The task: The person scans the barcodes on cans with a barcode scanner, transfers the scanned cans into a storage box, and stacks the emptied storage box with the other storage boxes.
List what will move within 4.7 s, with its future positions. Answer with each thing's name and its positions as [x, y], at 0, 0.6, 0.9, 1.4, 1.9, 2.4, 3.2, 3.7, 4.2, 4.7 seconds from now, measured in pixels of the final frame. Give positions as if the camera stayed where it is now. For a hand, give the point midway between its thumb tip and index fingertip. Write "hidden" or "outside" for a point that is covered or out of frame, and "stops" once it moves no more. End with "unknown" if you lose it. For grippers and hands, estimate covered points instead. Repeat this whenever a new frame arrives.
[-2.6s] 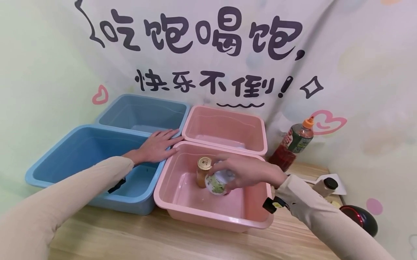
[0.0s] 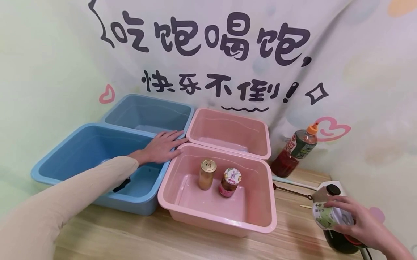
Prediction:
white and green can: [331, 216] [334, 222] [331, 221] [312, 185] [258, 144] [224, 133] [208, 135] [204, 136] [204, 137] [206, 140]
right hand: [326, 217] [329, 223] [328, 222] [307, 186] [255, 146] [222, 134] [205, 137] [200, 140] [200, 142] [202, 145]

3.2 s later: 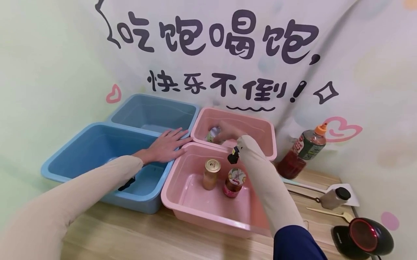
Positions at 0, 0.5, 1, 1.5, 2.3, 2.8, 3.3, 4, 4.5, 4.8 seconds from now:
right hand: [210, 137] [204, 140] [205, 142] [207, 145] [213, 147] [212, 139] [218, 138] [232, 169] [232, 182] [230, 184]

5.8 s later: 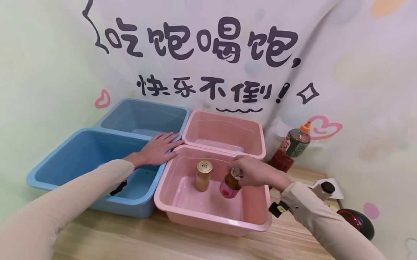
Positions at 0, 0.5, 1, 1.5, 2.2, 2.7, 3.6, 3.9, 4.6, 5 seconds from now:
glass bottle with pink label: [231, 184] [261, 175] [307, 189] [331, 213] [335, 221] [338, 216] [336, 213] [336, 214] [339, 218] [339, 218]
right hand: [234, 179] [267, 173] [314, 189] [336, 212] [340, 213] [345, 206] [343, 217] [343, 217] [348, 208] [344, 208]

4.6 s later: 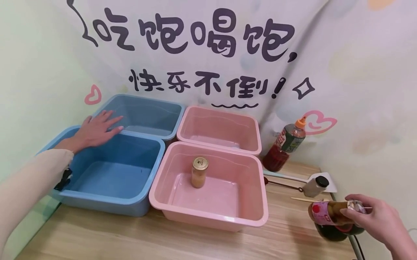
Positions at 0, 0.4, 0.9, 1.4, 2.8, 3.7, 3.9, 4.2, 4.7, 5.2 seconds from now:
glass bottle with pink label: [334, 212] [333, 213] [331, 213] [331, 214] [270, 145] [213, 119] [202, 116] [186, 112] [169, 114] [163, 124]
right hand: [342, 203] [339, 203] [332, 204] [333, 204] [269, 134] [211, 108] [200, 105] [184, 100] [164, 103] [158, 117]

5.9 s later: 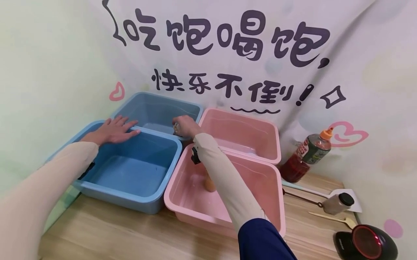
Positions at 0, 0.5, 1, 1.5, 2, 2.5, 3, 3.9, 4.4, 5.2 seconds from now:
right hand: [173, 127] [173, 129] [174, 131] [174, 131] [173, 131] [172, 123] [180, 127] [191, 159] [201, 158] [206, 170]

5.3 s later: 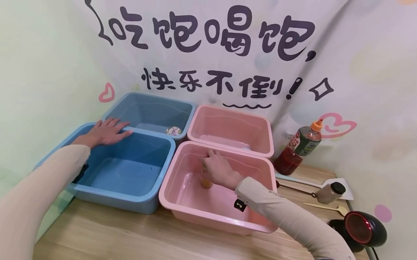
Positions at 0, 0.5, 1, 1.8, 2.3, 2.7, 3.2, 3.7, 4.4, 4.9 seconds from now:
clear can of yellow drink with gold lid: [206, 179] [207, 177] [210, 169] [264, 154] [302, 172] [328, 193] [339, 212] [342, 220] [330, 192] [297, 170]
right hand: [200, 168] [202, 168] [209, 163] [272, 144] [315, 167] [340, 193] [354, 213] [355, 221] [340, 190] [305, 165]

